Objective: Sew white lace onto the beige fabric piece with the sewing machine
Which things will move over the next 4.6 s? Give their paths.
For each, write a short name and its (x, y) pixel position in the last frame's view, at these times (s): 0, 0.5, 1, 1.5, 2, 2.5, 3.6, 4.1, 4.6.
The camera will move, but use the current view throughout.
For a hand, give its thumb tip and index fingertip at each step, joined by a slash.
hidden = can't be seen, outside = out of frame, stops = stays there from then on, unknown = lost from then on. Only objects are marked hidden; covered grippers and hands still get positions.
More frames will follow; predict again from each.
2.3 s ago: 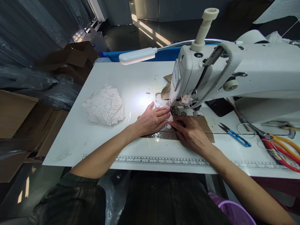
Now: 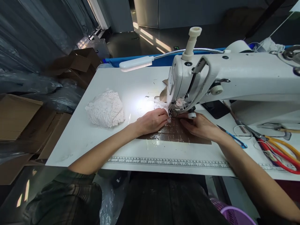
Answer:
right hand: (183, 121)/(177, 120) (181, 122)/(176, 121) (179, 123)/(173, 119) (179, 124)/(172, 117) (182, 124)/(175, 121) (181, 123)/(173, 117) (179, 123)/(171, 117) (178, 125)/(170, 118) (178, 126)/(170, 119)

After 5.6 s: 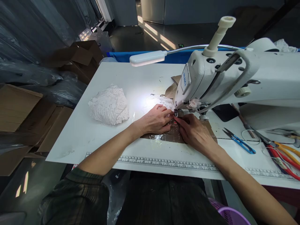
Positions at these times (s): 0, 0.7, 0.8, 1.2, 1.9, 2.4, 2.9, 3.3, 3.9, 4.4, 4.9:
white lace piece: (166, 103) (166, 101) (166, 101) (166, 101) (163, 97) (166, 100) stops
white lace piece: hidden hidden hidden hidden hidden hidden (121, 113) (157, 137) (174, 155) (163, 136) (165, 135)
left hand: (173, 124)/(173, 120) (174, 123)/(172, 116) (173, 123)/(171, 117) (173, 123)/(172, 116) (172, 120)/(175, 107) (130, 115)/(126, 102) (121, 114)/(123, 117) (158, 122)/(155, 122) (181, 148)/(175, 141) (155, 122)/(158, 116) (174, 128)/(174, 129)
right hand: (181, 126)/(175, 119) (191, 117)/(187, 122) (190, 114)/(186, 118) (187, 123)/(187, 118) (192, 123)/(194, 124) unknown

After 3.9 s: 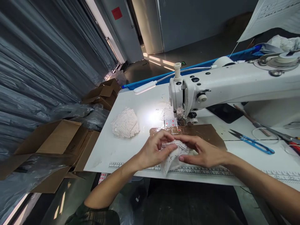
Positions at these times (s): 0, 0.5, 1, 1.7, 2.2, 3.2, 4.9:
white lace piece: (173, 154) (169, 143) (170, 141) (167, 138) (165, 138) (151, 120) (157, 125)
left hand: (177, 147)/(173, 143) (160, 131)/(162, 126) (177, 134)/(178, 136) (172, 126)/(170, 127) (170, 124)/(169, 125) (146, 112)/(146, 116) (152, 121)/(153, 114)
right hand: (180, 159)/(167, 140) (188, 129)/(184, 124) (184, 132)/(181, 130) (174, 132)/(179, 134) (173, 131)/(176, 134) (155, 117)/(161, 122) (161, 119)/(161, 119)

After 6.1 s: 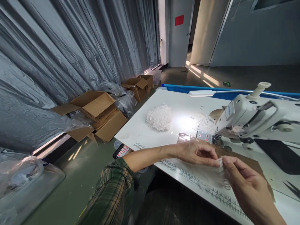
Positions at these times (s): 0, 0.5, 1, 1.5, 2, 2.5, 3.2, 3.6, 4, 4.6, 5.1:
white lace piece: (211, 172) (208, 160) (212, 166) (203, 161) (197, 150) (197, 148) (194, 142) (203, 139) (203, 132) stops
left hand: (220, 173)/(217, 166) (212, 144)/(205, 143) (212, 164)/(237, 152) (202, 144)/(216, 138) (209, 145)/(212, 146) (212, 143)/(210, 145) (212, 139)/(207, 135) (203, 150)/(199, 150) (205, 148)/(205, 150) (205, 151)/(206, 151) (205, 150)/(208, 151)
right hand: (223, 162)/(217, 158) (234, 176)/(229, 175) (221, 163)/(216, 142) (213, 163)/(211, 167) (227, 145)/(224, 146) (211, 150)/(211, 148) (205, 146)/(208, 146) (219, 149)/(211, 143) (221, 151)/(213, 144) (220, 161)/(207, 157) (220, 161)/(207, 157)

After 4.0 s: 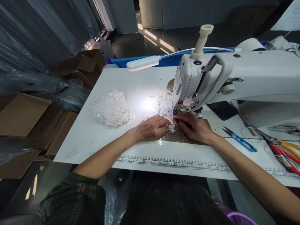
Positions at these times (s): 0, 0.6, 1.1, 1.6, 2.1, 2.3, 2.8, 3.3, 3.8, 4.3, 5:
left hand: (167, 130)/(168, 131) (168, 132)/(169, 131) (167, 131)/(171, 131) (168, 130)/(169, 131) (169, 131)/(168, 131) (171, 136)/(169, 132) (170, 131)/(168, 123) (170, 131)/(168, 123) (172, 134)/(171, 124) (171, 131)/(171, 124) (171, 124)/(174, 120)
right hand: (181, 125)/(174, 120) (181, 137)/(171, 136) (181, 137)/(171, 136) (179, 129)/(170, 122) (184, 129)/(173, 124) (181, 133)/(171, 132) (181, 134)/(171, 132) (180, 133)/(171, 132) (181, 133)/(171, 132) (181, 134)/(171, 133) (180, 131)/(171, 128)

